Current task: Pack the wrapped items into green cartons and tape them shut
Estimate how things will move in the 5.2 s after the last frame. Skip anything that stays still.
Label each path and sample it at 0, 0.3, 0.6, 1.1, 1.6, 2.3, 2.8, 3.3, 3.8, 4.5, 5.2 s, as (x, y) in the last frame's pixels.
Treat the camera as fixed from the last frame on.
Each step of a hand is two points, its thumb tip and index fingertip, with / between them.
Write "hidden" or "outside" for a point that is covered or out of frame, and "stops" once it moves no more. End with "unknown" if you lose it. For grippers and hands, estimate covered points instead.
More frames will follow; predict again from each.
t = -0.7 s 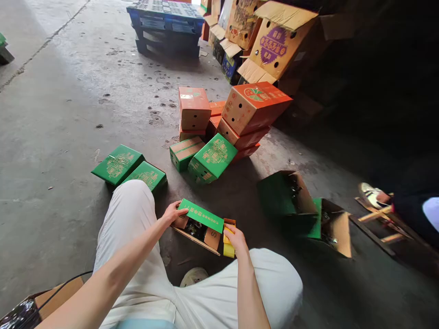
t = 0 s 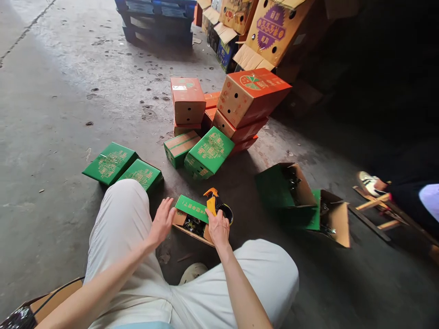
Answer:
yellow tape dispenser: (215, 206) (216, 205) (215, 206) (215, 206) (217, 205) (217, 203) (217, 202) (215, 199) (208, 213) (203, 212) (200, 217)
left hand: (174, 209)/(174, 200) (193, 232)/(196, 214) (197, 220)/(197, 204) (197, 219)/(199, 204) (197, 220)/(196, 205) (197, 218)/(198, 203) (196, 217)/(198, 203) (197, 216)/(200, 202) (198, 217)/(197, 203) (196, 217)/(198, 202) (189, 207)/(189, 208)
right hand: (213, 218)/(207, 210) (213, 217)/(207, 209) (212, 217)/(207, 210) (207, 220)/(207, 209) (208, 219)/(209, 207) (210, 218)/(209, 205) (213, 225)/(209, 205) (214, 207)/(210, 203) (209, 223)/(212, 212) (205, 209)/(213, 221) (203, 214)/(214, 224)

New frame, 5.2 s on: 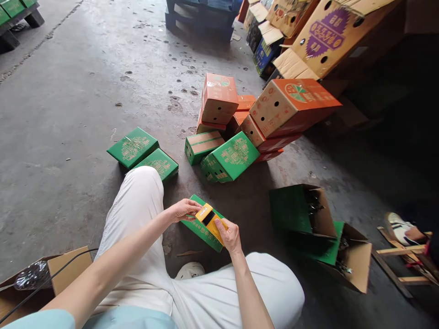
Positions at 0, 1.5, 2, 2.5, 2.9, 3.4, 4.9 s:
yellow tape dispenser: (212, 222) (206, 222) (205, 222) (221, 234) (222, 235) (231, 241) (251, 247)
left hand: (204, 209)/(202, 209) (183, 201)/(185, 201) (191, 200)/(191, 201) unknown
right hand: (216, 220)/(224, 232) (208, 217)/(215, 229) (207, 218)/(214, 229) (223, 231)/(231, 243) (223, 232)/(230, 241) (230, 236)/(237, 248) (250, 241)/(256, 251)

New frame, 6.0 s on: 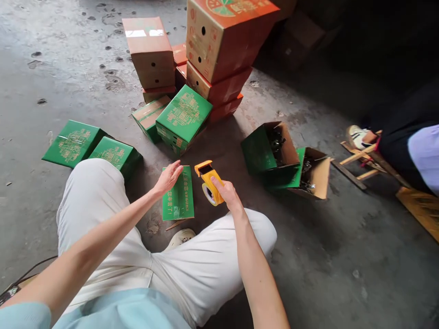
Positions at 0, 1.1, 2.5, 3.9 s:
green carton: (178, 193) (173, 191) (183, 192) (164, 193)
yellow tape dispenser: (210, 182) (187, 196) (203, 185) (182, 188)
left hand: (182, 164)/(181, 163) (166, 186)/(166, 192) (163, 191)/(162, 192) (145, 180)/(141, 180)
right hand: (211, 177)/(214, 190) (189, 198)/(199, 202) (202, 186)/(214, 185) (181, 188)/(191, 189)

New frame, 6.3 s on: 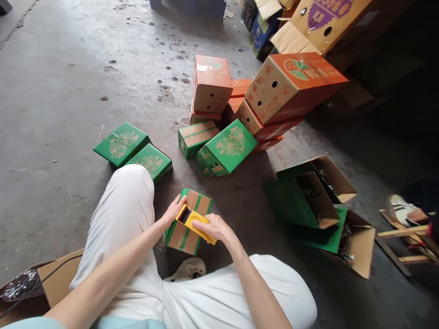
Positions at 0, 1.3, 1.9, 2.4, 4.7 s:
green carton: (189, 222) (190, 222) (188, 221) (190, 223) (136, 139)
yellow tape dispenser: (195, 223) (240, 245) (211, 224) (234, 217) (145, 150)
left hand: (184, 196)/(183, 192) (200, 231)/(202, 210) (195, 226)/(201, 211) (209, 235)/(202, 232) unknown
right hand: (194, 223)/(204, 231) (240, 247)/(248, 250) (209, 223)/(213, 221) (233, 217)/(238, 218) (140, 161)/(147, 162)

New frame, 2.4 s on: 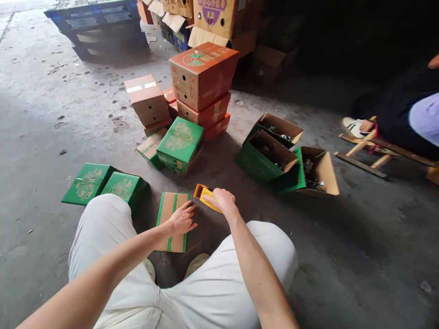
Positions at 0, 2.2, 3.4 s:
green carton: (173, 222) (101, 171) (104, 178)
yellow tape dispenser: (208, 197) (102, 175) (148, 179)
right hand: (205, 197)/(213, 197) (100, 187)/(108, 185) (151, 193)/(157, 188)

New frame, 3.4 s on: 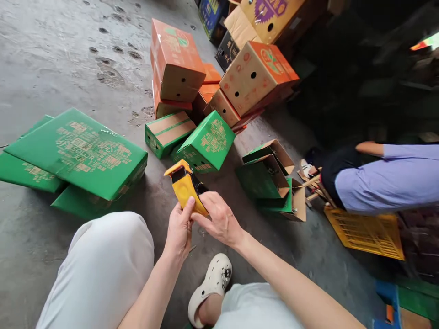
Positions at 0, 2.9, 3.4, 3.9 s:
yellow tape dispenser: (187, 188) (172, 249) (181, 266) (177, 298)
green carton: (270, 155) (270, 155) (253, 202) (263, 264)
left hand: (194, 195)/(196, 193) (167, 250)/(166, 248) (176, 263)/(174, 257) (173, 291)/(172, 276)

